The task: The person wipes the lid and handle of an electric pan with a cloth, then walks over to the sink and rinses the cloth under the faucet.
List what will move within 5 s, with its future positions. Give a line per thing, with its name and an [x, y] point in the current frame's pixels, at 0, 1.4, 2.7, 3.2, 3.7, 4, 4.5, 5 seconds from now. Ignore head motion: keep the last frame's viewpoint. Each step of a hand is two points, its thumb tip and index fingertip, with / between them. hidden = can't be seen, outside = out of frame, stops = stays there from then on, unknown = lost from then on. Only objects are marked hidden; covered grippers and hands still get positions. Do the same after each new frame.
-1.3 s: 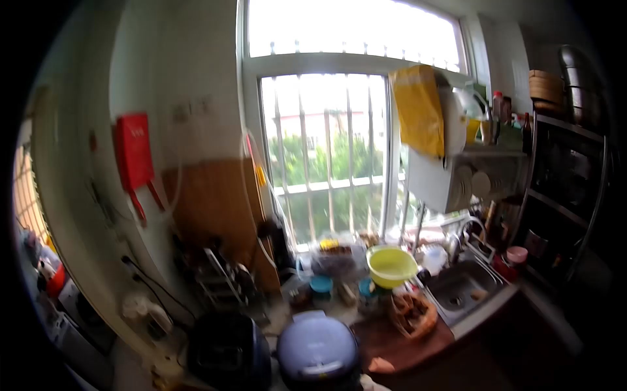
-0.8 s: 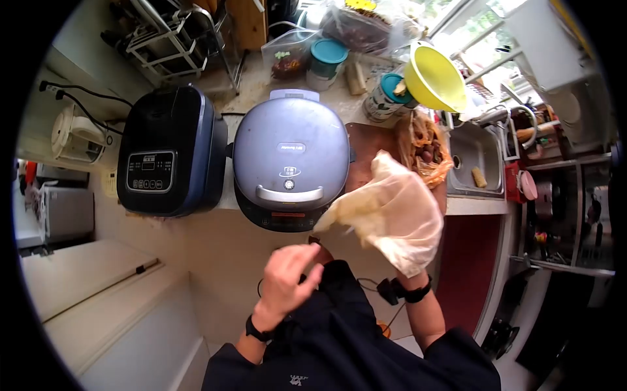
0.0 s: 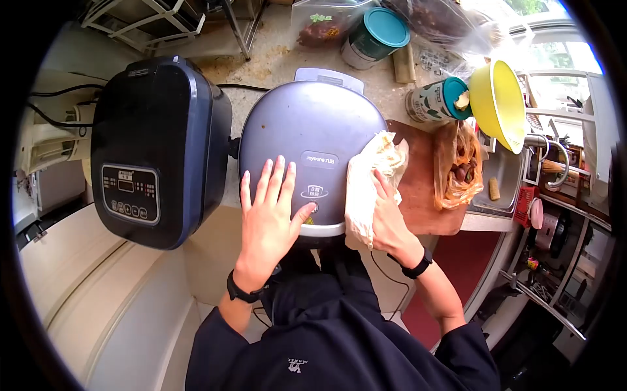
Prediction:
cream cleaning cloth: [372, 184] [348, 166] [313, 116] [313, 110] [295, 109] [299, 110] [344, 121] [357, 121]
left hand: [311, 206]/[290, 164] [293, 207]/[279, 159] [288, 203]/[281, 166] [293, 201]/[284, 164] [299, 205]/[291, 174] [298, 202]/[290, 166] stops
right hand: [349, 218]/[347, 184] [336, 203]/[330, 165] [306, 145]/[296, 110] [308, 136]/[302, 104] [285, 156]/[266, 130] [292, 155]/[272, 124] [349, 141]/[341, 94] [358, 118]/[366, 81]

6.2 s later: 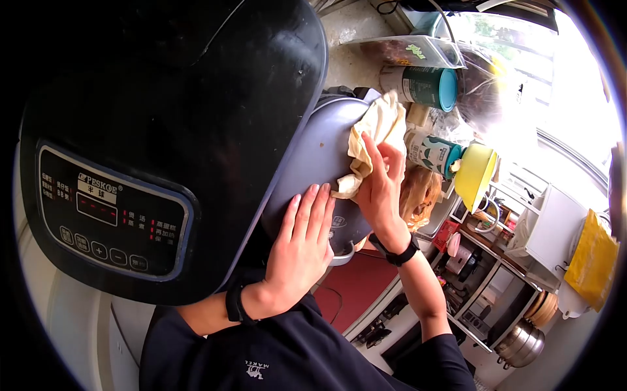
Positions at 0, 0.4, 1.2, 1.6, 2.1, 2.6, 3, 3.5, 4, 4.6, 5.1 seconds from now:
cream cleaning cloth: [376, 140] [374, 152] [377, 150] [431, 207] [442, 289] [437, 291] [433, 285] [401, 240] [392, 209] [399, 209] [398, 213]
left hand: [322, 239]/[327, 198] [327, 237]/[327, 200] [326, 237]/[327, 201] [324, 263]/[328, 252] [354, 260]/[340, 255] [357, 256]/[345, 253] [355, 258]/[347, 252] [365, 264]/[384, 243] [346, 231]/[354, 197] [347, 211]/[356, 161] [338, 219]/[352, 167]
right hand: [368, 177]/[363, 137] [360, 187]/[356, 142] [364, 174]/[358, 135] [447, 230]/[452, 215] [449, 299]/[452, 291] [439, 299]/[444, 293] [436, 289]/[441, 283] [405, 214]/[404, 204] [369, 161]/[365, 146] [355, 172]/[355, 146] [349, 184]/[353, 163]

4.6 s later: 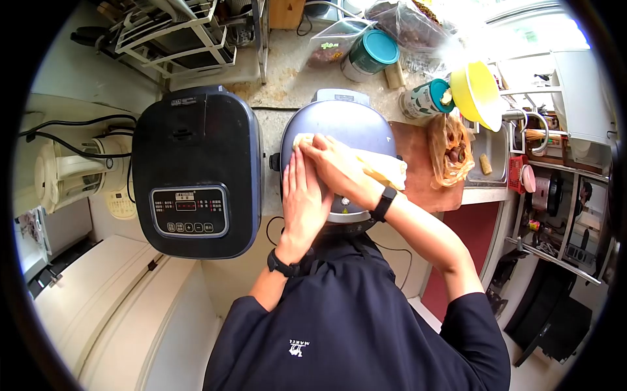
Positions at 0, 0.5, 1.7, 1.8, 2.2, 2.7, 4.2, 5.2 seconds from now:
cream cleaning cloth: [364, 166] [363, 169] [363, 166] [365, 165] [365, 163] [378, 167] [391, 159] [392, 150]
left hand: [330, 187]/[305, 152] [325, 194]/[306, 157] [340, 189]/[324, 151] [341, 196]/[327, 159] [343, 201]/[329, 167] [367, 194]/[357, 157] [389, 226]/[389, 195] [396, 206]/[393, 176]
right hand: [311, 159]/[302, 144] [311, 167]/[307, 154] [325, 141]/[318, 127] [329, 146]/[319, 131] [318, 153]/[311, 134] [382, 143]/[383, 127] [387, 160]/[390, 141] [394, 150]/[395, 138]

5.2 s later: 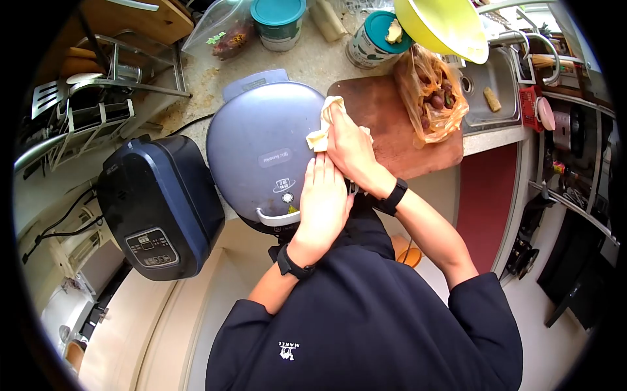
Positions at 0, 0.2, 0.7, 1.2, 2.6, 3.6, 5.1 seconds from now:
cream cleaning cloth: [330, 125] [311, 111] [295, 105] [287, 101] [330, 231] [326, 242] [347, 222]
left hand: [350, 193]/[335, 159] [343, 186]/[324, 155] [324, 196]/[298, 162] [298, 237]/[281, 206] [331, 246]/[317, 217] [310, 243]/[307, 226] [346, 244]/[340, 207]
right hand: [331, 125]/[331, 109] [296, 112]/[297, 94] [259, 118]/[249, 91] [293, 130]/[263, 112] [331, 244]/[322, 210] [384, 205]/[390, 190] [344, 222]/[340, 197]

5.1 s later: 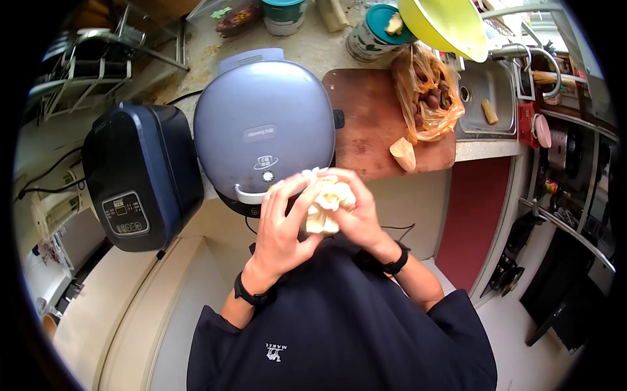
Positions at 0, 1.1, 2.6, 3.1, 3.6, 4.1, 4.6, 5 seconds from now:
cream cleaning cloth: [326, 202] [229, 148] [229, 125] [246, 182] [229, 175] [240, 179] [245, 169] [251, 176]
left hand: [323, 227]/[319, 184] [261, 192]/[227, 163] [245, 210]/[221, 187] [254, 220]/[226, 196] [258, 220]/[227, 198] stops
right hand: [323, 204]/[321, 175] [235, 152]/[223, 140] [239, 130]/[218, 117] [261, 180]/[237, 183] [242, 174]/[224, 179] [252, 179]/[233, 183] [264, 167]/[236, 170] [262, 180]/[245, 175]

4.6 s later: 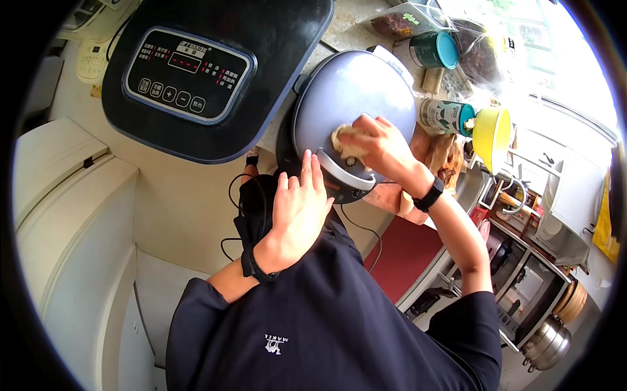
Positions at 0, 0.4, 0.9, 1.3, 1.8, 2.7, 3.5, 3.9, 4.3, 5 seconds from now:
cream cleaning cloth: [346, 143] [347, 152] [350, 150] [352, 122] [314, 148] [323, 146] [381, 171] [391, 168] [385, 168] [400, 154]
left hand: [324, 198]/[311, 157] [323, 198]/[310, 156] [323, 198]/[311, 155] [325, 198]/[313, 155] [299, 157]/[292, 124] [292, 153]/[305, 127] [352, 173]/[362, 151] [364, 212]/[372, 199] [357, 212]/[363, 195] [361, 214]/[373, 193]
right hand: [362, 153]/[341, 138] [352, 162]/[345, 148] [357, 155]/[351, 140] [352, 127]/[344, 111] [323, 150]/[303, 144] [344, 150]/[322, 146] [384, 181]/[378, 167] [392, 176]/[390, 165] [390, 174]/[382, 169] [397, 159]/[398, 146]

